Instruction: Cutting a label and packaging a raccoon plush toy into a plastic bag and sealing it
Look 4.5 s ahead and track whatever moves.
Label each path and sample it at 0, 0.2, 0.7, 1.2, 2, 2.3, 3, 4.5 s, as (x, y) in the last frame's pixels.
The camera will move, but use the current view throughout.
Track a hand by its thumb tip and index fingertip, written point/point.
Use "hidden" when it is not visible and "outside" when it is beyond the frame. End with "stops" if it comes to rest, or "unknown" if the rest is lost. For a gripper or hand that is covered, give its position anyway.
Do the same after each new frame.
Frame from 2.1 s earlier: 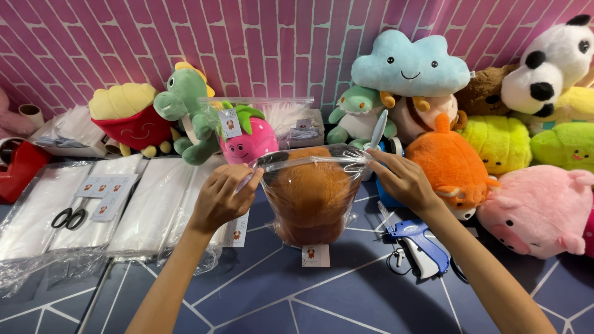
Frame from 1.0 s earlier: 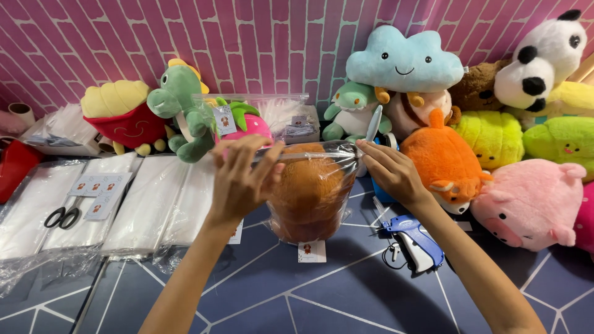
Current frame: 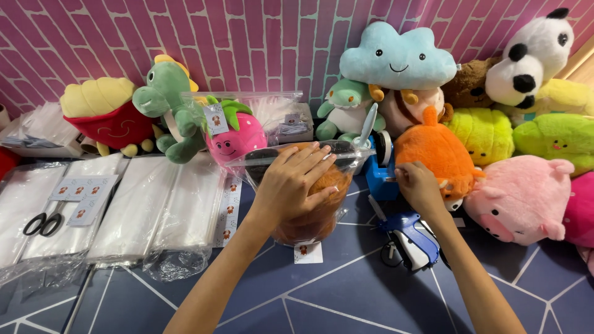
piece of clear tape: hidden hidden hidden (397, 186) (369, 174) (354, 159) (336, 159) (341, 166)
right hand: (395, 171)/(396, 168) (391, 175)/(396, 178) (391, 171)/(390, 173) (395, 186)/(395, 192) (370, 173)/(368, 168) (350, 161)/(365, 128) (341, 162)/(339, 155) (369, 168)/(352, 167)

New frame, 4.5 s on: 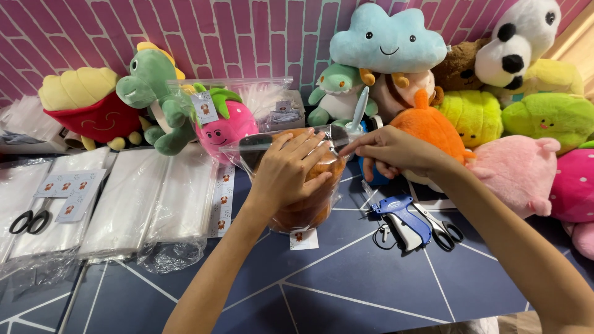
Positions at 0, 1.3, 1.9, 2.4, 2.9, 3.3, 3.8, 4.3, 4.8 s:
raccoon plush toy in clear plastic bag: (298, 180) (298, 182) (297, 183) (296, 185) (291, 182) (290, 183) (294, 190) (303, 192) (305, 191)
left hand: (329, 172)/(329, 142) (327, 173)/(328, 142) (325, 174)/(325, 125) (311, 170)/(309, 118) (249, 151)/(255, 138) (235, 157)/(249, 152) (248, 178)/(257, 173) (250, 184)/(260, 183) (253, 186)/(262, 186)
right hand: (361, 151)/(345, 151) (361, 157)/(342, 147) (339, 153)/(338, 154) (319, 151)/(311, 140) (316, 149)/(301, 144) (297, 172)/(297, 136) (305, 184)/(300, 148) (361, 158)/(362, 125) (386, 162)/(389, 162)

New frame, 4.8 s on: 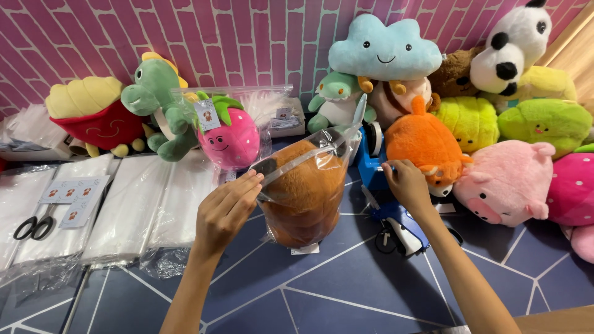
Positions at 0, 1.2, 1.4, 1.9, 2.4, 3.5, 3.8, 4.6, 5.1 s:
piece of clear tape: hidden (384, 173) (385, 174) (336, 166) (270, 176) (264, 182) (266, 182) (267, 182) hidden
left hand: (254, 185)/(263, 185) (255, 186)/(262, 186) (253, 185)/(261, 185) (251, 185)/(260, 184) (254, 187)/(259, 185) (254, 185)/(258, 184) (252, 185)/(259, 182) (252, 185)/(260, 182) (278, 204)/(257, 159)
right hand: (383, 165)/(386, 165) (383, 174)/(383, 179) (387, 177)/(388, 180) (333, 170)/(332, 163) (278, 184)/(272, 152) (288, 179)/(274, 183) (290, 180)/(278, 184) (296, 184)/(280, 186) (341, 218)/(331, 212)

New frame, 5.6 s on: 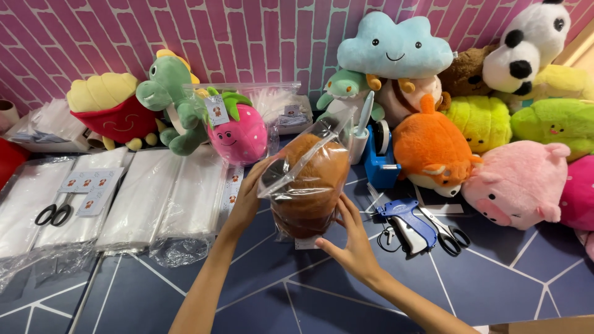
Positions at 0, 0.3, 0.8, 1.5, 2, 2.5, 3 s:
raccoon plush toy in clear plastic bag: (307, 184) (313, 169) (307, 155) (303, 142) (301, 134) (307, 127) (310, 128)
left hand: (269, 174)/(281, 159) (287, 170)/(267, 136) (282, 172)/(263, 151) (298, 176)/(269, 151) (289, 162)/(263, 139) (296, 152)/(271, 133) (262, 173)/(258, 158)
right hand: (315, 241)/(334, 195) (312, 206)/(328, 180) (349, 158)/(347, 152) (329, 144)/(337, 131) (325, 137)/(337, 129) (337, 132)/(344, 127) (343, 163)/(349, 145)

